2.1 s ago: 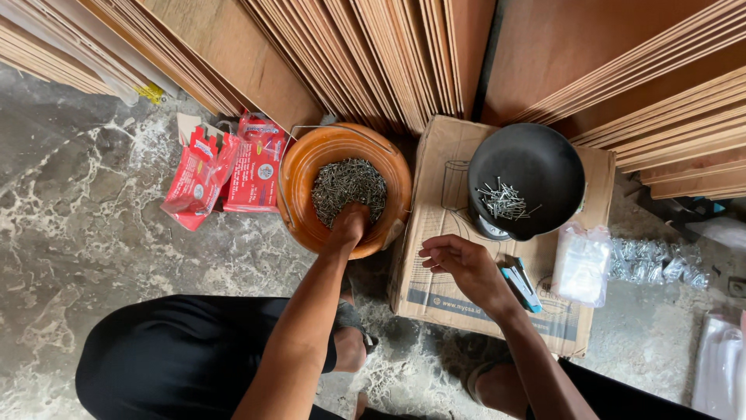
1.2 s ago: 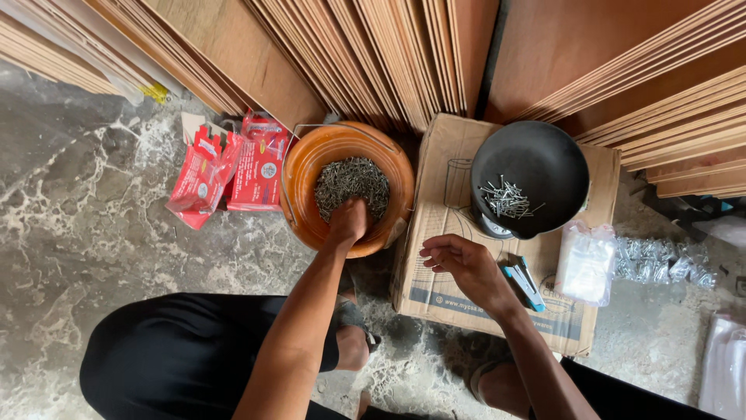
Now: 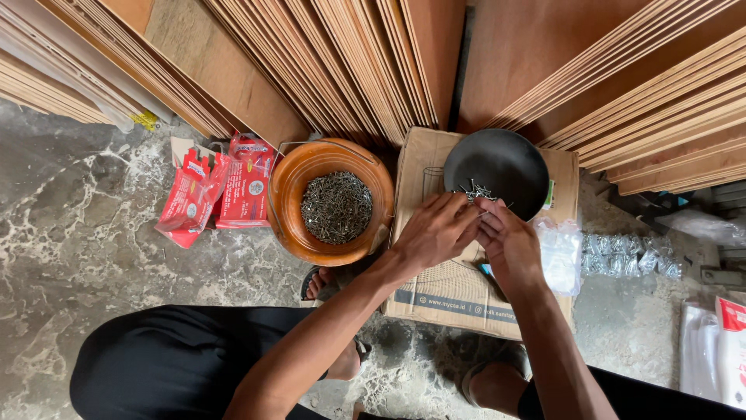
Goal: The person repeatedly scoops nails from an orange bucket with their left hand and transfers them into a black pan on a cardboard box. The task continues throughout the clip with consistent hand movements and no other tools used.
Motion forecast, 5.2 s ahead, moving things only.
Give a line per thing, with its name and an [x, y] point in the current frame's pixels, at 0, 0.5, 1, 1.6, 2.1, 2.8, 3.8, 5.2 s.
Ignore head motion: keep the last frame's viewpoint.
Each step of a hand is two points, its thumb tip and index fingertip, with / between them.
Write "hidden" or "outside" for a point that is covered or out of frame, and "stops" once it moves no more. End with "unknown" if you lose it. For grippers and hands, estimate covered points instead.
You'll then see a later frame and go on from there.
pinch of steel nails: [481, 212] [505, 207] hidden hidden hidden hidden hidden hidden
left hand: [476, 220]/[470, 221] [369, 193]/[370, 193] [354, 226]/[363, 214] [360, 223]/[365, 215] [355, 226]/[358, 222] [405, 190]/[407, 189] [367, 201]/[375, 199] [352, 235]/[352, 230]
right hand: [498, 202]/[479, 199] [520, 196]/[508, 191] [447, 221]/[439, 212] [395, 252]/[386, 246] [400, 254]/[390, 248] [434, 231]/[425, 216] [519, 187]/[501, 182] [413, 249]/[401, 246]

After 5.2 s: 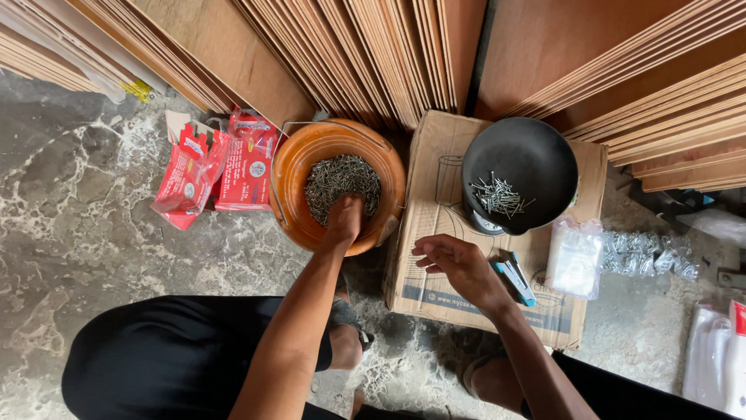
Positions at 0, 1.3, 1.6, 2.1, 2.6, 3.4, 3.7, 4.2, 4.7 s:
pinch of steel nails: hidden [487, 227] [503, 219] hidden hidden hidden hidden hidden hidden
left hand: [358, 223]/[357, 217] [481, 211]/[490, 214] [489, 218]/[504, 215] [368, 201]/[373, 201] [371, 222]/[367, 217] [362, 211]/[361, 210] [355, 214]/[364, 202] [367, 210]/[368, 212] [363, 209]/[360, 212]
right hand: [427, 249]/[414, 244] [517, 213]/[476, 215] [552, 206]/[509, 207] [505, 218]/[490, 210] [434, 261]/[422, 251] [431, 260]/[419, 252] [439, 264]/[425, 256] stops

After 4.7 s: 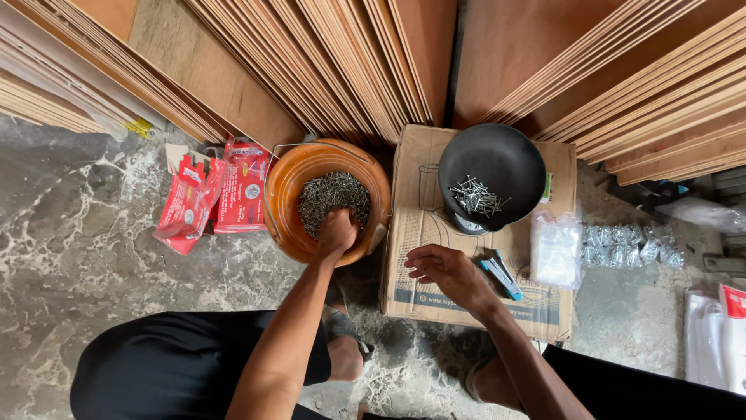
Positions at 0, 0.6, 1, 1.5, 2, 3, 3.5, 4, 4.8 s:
pinch of steel nails: hidden [488, 196] [520, 210] [502, 205] hidden hidden hidden hidden hidden
pinch of steel nails: hidden hidden hidden hidden hidden hidden [371, 199] [478, 217] [500, 210]
left hand: [355, 221]/[353, 225] [475, 206]/[472, 208] [489, 206]/[497, 200] [356, 216]/[359, 217] [356, 232]/[360, 233] [348, 225]/[347, 218] [372, 207]/[374, 204] [473, 227]/[478, 226] [361, 212]/[364, 212]
right hand: [419, 264]/[407, 257] [505, 195]/[488, 190] [530, 189]/[506, 192] [508, 193]/[508, 180] [429, 253]/[417, 245] [427, 266]/[414, 258] [441, 265]/[425, 258] [486, 220]/[483, 210] [511, 210]/[506, 199]

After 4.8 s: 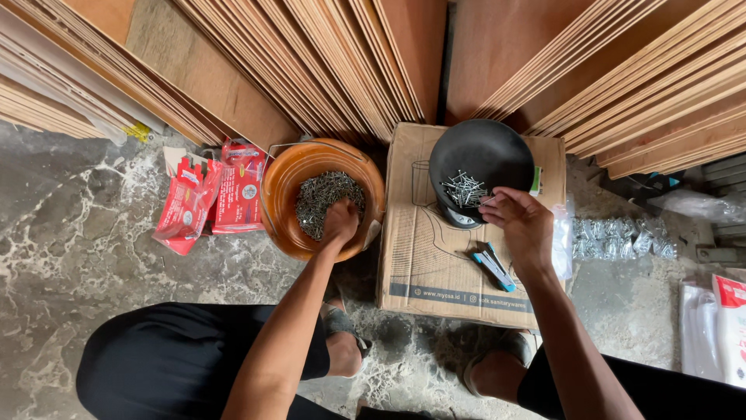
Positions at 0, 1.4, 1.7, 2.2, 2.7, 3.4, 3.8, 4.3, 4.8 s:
small clear plastic bag: hidden hidden hidden hidden [569, 225] [566, 229] [542, 243] [502, 253] [489, 254]
left hand: [355, 208]/[358, 209] [339, 233]/[344, 233] [333, 222]/[335, 200] [534, 245]/[546, 233] [560, 259]/[564, 228] [559, 265]/[562, 233] [516, 231]/[514, 244] [498, 267]/[505, 250] [476, 252]/[473, 251]
right hand: [498, 199]/[493, 189] [412, 257]/[402, 257] [423, 259]/[412, 255] [560, 247]/[560, 237] [569, 244]/[565, 238] [585, 238]/[579, 240] [559, 233]/[546, 239] [507, 234]/[497, 246] [517, 239]/[495, 242]

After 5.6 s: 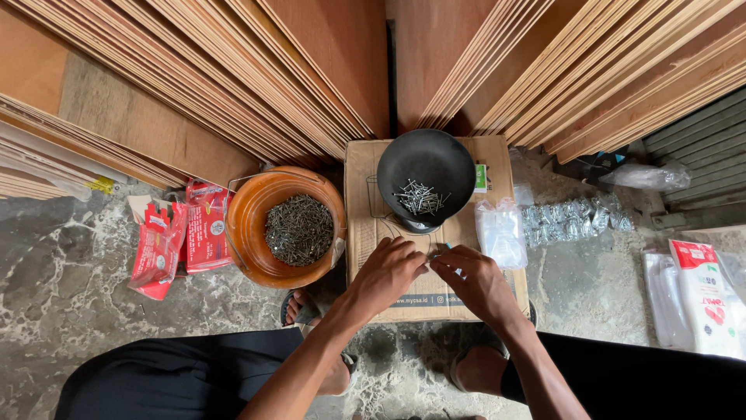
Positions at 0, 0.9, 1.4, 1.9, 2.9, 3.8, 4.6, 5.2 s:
small clear plastic bag: [429, 261] [431, 275] [429, 276] [429, 277] [435, 264] [432, 264] stops
left hand: [424, 269]/[417, 267] [419, 277]/[424, 273] [416, 284]/[418, 273] [422, 280]/[420, 278] [431, 264]/[429, 265] [424, 268]/[423, 266] [417, 264]/[411, 264] [424, 260]/[428, 258]
right hand: [434, 265]/[429, 263] [438, 281]/[433, 282] [440, 283]/[433, 279] [439, 287]/[433, 280] [446, 264]/[434, 260] [435, 269]/[429, 261] [438, 269]/[440, 271] [437, 259]/[431, 261]

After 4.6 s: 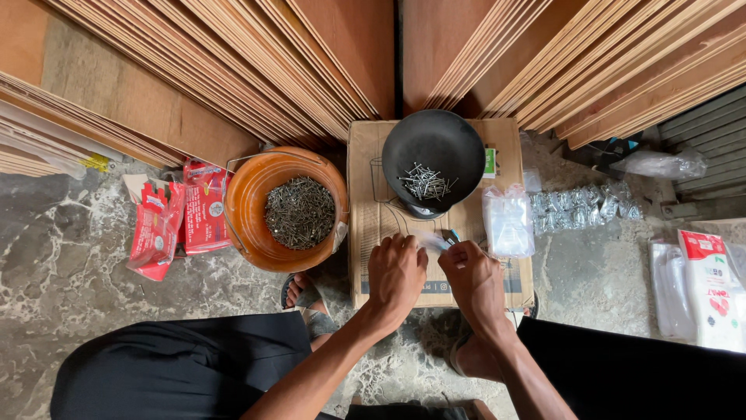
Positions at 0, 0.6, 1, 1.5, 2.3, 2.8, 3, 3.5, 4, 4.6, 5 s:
small clear plastic bag: [431, 243] [435, 246] [437, 247] [406, 228] [417, 233] [419, 238] [418, 237] [421, 243] [418, 245] [410, 238] [414, 239]
left hand: [422, 251]/[415, 251] [429, 247]/[433, 246] [430, 228]/[423, 237] [402, 225]/[394, 219] [403, 245]/[410, 233] [414, 246]/[412, 248] [411, 248]/[408, 243] [408, 253]/[405, 261] [404, 248]/[400, 256] [394, 245]/[395, 252] [398, 241]/[399, 247]
right hand: [444, 257]/[446, 258] [443, 247]/[437, 248] [452, 241]/[451, 245] [403, 226]/[406, 233] [426, 239]/[428, 242] [432, 238]/[426, 238] [425, 242]/[422, 241] [429, 248]/[425, 244] [420, 218]/[419, 195] [442, 213]/[435, 210] [421, 187]/[412, 159]

